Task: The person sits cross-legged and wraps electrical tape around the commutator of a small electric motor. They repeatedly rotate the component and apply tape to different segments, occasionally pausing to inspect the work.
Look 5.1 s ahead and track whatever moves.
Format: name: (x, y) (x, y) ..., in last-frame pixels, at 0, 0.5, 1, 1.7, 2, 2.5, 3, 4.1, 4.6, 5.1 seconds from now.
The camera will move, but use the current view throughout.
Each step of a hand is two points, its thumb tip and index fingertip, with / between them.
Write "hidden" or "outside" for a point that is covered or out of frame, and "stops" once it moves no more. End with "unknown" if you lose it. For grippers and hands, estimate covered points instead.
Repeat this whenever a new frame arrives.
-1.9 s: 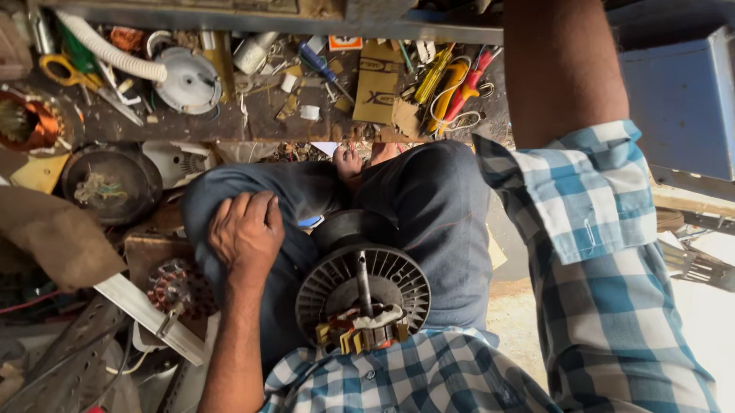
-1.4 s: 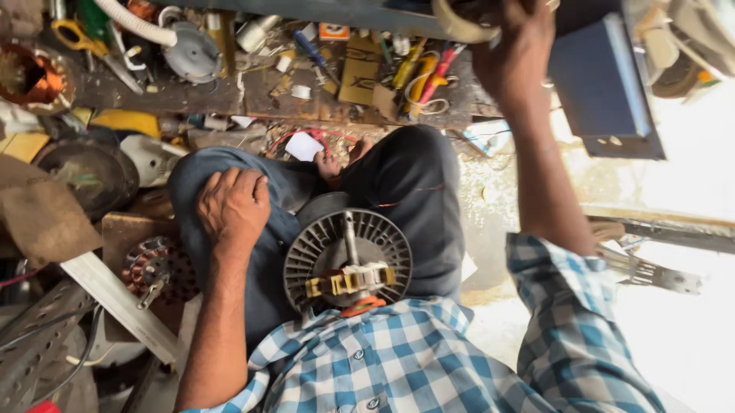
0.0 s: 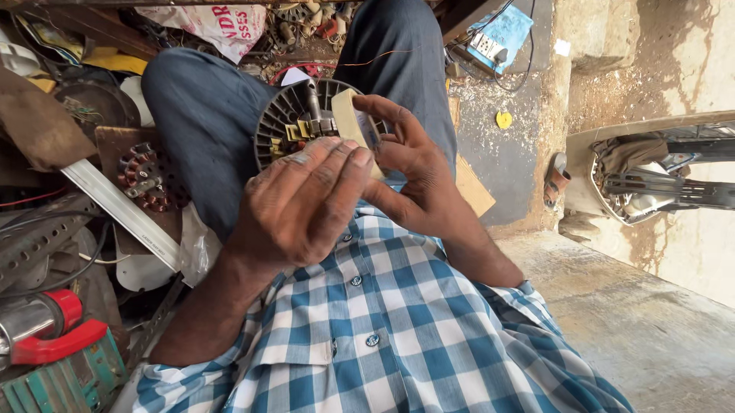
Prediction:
roll of beige masking tape: (358, 133) (361, 150) (355, 152) (386, 127) (386, 132) (367, 140) (406, 66) (376, 152) (364, 153) (367, 154)
short strip of masking tape: hidden hidden hidden (364, 164) (358, 169) (362, 186) hidden (333, 171) (336, 202) (328, 160)
left hand: (366, 178)/(365, 155) (350, 168)/(349, 146) (340, 145)/(330, 139) (371, 195)/(359, 159) (375, 167)/(367, 159) (366, 179)/(361, 172) (450, 263)/(453, 269) (337, 182)/(327, 184) (322, 195)/(314, 156) (314, 154)/(295, 130)
right hand: (357, 187)/(356, 167) (355, 195)/(364, 176) (353, 204)/(356, 181) (374, 171)/(370, 150) (378, 165)/(380, 141) (378, 166)/(372, 151) (417, 89)/(408, 84) (348, 186)/(355, 189) (355, 210)/(359, 204) (345, 182)/(354, 174)

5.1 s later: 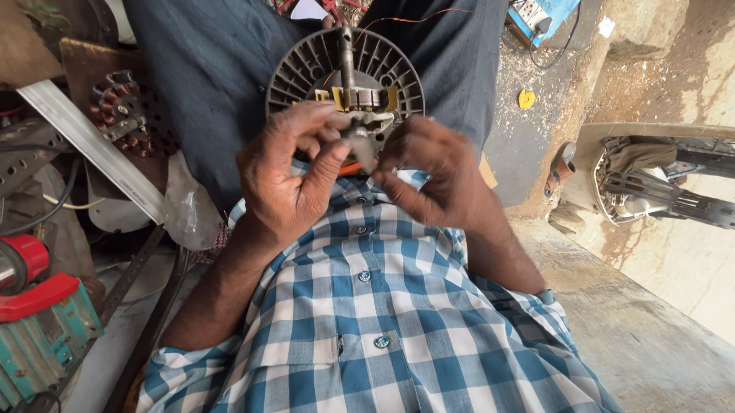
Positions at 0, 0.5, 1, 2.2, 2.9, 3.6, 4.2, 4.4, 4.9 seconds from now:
short strip of masking tape: (362, 151) (351, 142) (337, 118) (339, 122) (344, 129) (352, 127) (360, 129) (370, 132) (376, 137)
small yellow winding guide clip: (392, 99) (392, 99) (387, 96) hidden (394, 66) (421, 114) (442, 150) (448, 161) hidden
small yellow winding guide clip: (347, 99) (347, 99) (347, 99) (347, 99) (347, 99) (357, 82) (451, 94) (436, 147) hidden
left hand: (347, 143)/(332, 114) (340, 141)/(325, 120) (328, 121)/(309, 89) (330, 119)/(310, 82) (335, 129)/(317, 91) (344, 126)/(324, 94) (347, 134)/(326, 103) (352, 140)/(338, 108) (356, 139)/(339, 105)
right hand: (376, 179)/(387, 169) (394, 130)/(399, 124) (379, 103)/(384, 94) (374, 81)/(370, 68) (382, 27)/(375, 53) (347, 66)/(360, 70) (461, 48)/(442, 61) (456, 112)/(435, 125) (391, 147)/(394, 141)

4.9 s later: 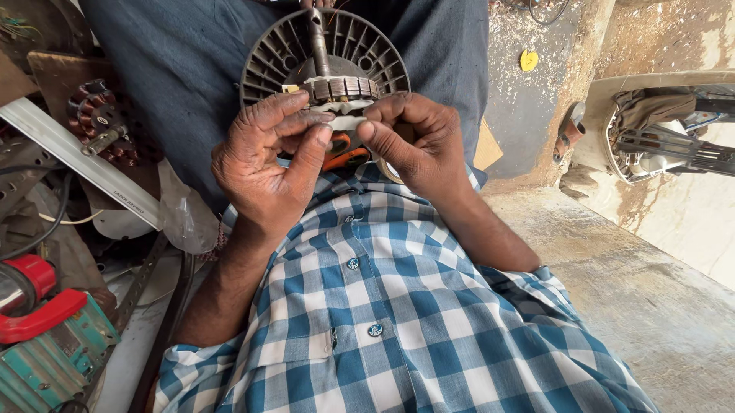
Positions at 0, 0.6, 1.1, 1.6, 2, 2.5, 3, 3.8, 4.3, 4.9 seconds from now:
roll of beige masking tape: (399, 158) hidden hidden hidden hidden hidden (404, 140) (371, 145) (386, 144) (376, 166)
short strip of masking tape: (347, 123) (339, 105) (336, 106) (342, 104) (337, 101) stops
left hand: (325, 128)/(300, 94) (327, 114)/(315, 94) (332, 115)/(323, 102) (335, 114)/(323, 100) (333, 111)/(323, 103) (323, 119)/(309, 90) (344, 177)/(341, 159) (371, 167)/(367, 157) (373, 184)/(380, 159) (346, 142)/(330, 102)
right hand: (364, 132)/(368, 125) (357, 106)/(368, 111) (354, 109)/(364, 117) (359, 111)/(371, 100) (350, 110)/(356, 102) (358, 108)/(361, 94) (419, 150)/(421, 136) (369, 194)/(376, 171) (376, 195)/(384, 170) (372, 217)/(376, 204)

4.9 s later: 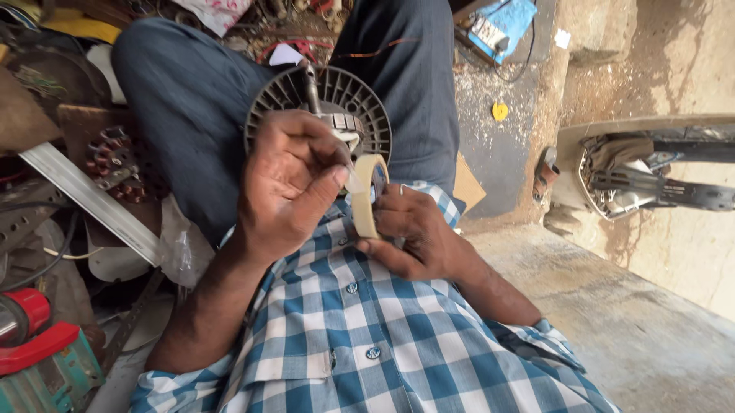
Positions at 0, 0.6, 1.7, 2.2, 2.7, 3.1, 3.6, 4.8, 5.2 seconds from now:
roll of beige masking tape: (369, 196) (394, 181) (401, 236) (412, 282) (397, 190) (391, 183) stops
motor stator with metal shaft: (327, 124) (327, 124) (327, 124) (327, 124) (327, 124) (327, 124) (327, 124) (327, 124) (319, 144)
short strip of masking tape: (353, 180) (362, 199) (376, 209) (366, 243) (333, 186) (349, 187) (353, 183) (326, 123) (328, 140)
left hand: (341, 176)/(328, 142) (379, 204)/(364, 184) (382, 213)/(385, 178) (382, 252)/(384, 219) (324, 189)/(313, 183) (347, 201)/(336, 202) (344, 187)/(326, 203) (309, 115)/(317, 103) (308, 128)/(309, 116)
right hand: (365, 246)/(369, 234) (386, 233)/(394, 220) (389, 223)/(384, 191) (386, 254)/(377, 237) (397, 170)/(399, 151) (368, 177)/(363, 177) (367, 167)/(369, 168) (349, 126)/(348, 128) (353, 140)/(350, 142)

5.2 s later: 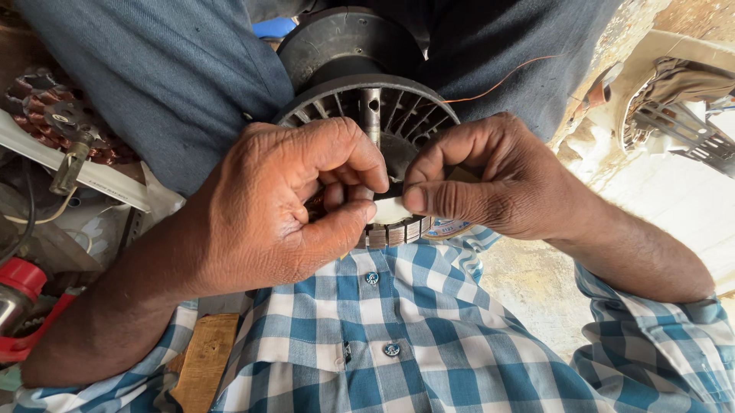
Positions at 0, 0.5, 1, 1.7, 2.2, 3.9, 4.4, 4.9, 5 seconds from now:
motor stator with metal shaft: (379, 231) (378, 233) (380, 234) (384, 234) (384, 236) (381, 194) (376, 208) stops
short strip of masking tape: (389, 210) (389, 215) (385, 210) (391, 202) (389, 189) stops
small yellow winding guide clip: (463, 177) (460, 180) (466, 171) hidden hidden hidden hidden hidden (542, 160)
left hand: (366, 204)/(372, 195) (365, 210)/(382, 207) (349, 260)/(362, 224) (367, 231)/(376, 210) (330, 236)/(297, 223) (316, 195)/(297, 180) (304, 189)/(292, 181) (276, 221)/(260, 215) (295, 241)/(278, 232)
right hand: (420, 204)/(414, 198) (414, 207)/(412, 200) (413, 203)/(421, 195) (403, 229)/(413, 194) (486, 187)/(501, 134) unknown

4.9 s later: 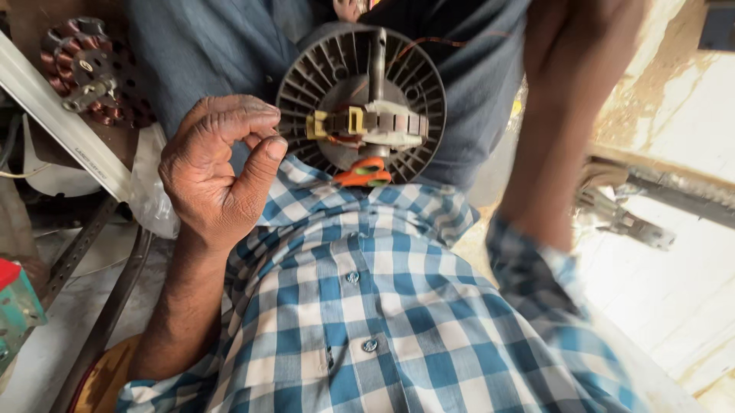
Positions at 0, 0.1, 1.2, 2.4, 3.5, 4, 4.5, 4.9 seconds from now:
small yellow winding guide clip: hidden hidden (380, 209) hidden (373, 127) (364, 116) (359, 122) (363, 110)
left hand: (285, 136)/(274, 121) (299, 155)/(288, 135) (376, 222)/(375, 204) (368, 152)/(364, 133) (353, 135)/(334, 78) (370, 130)/(387, 99) (351, 133)/(349, 114) (351, 122)/(345, 114)
right hand: outside (612, 72)/(537, 24) (394, 216)/(387, 190) (377, 164)/(385, 137) (362, 142)/(390, 74) (357, 145)/(372, 83) (361, 150)/(368, 104) (373, 137)/(376, 115)

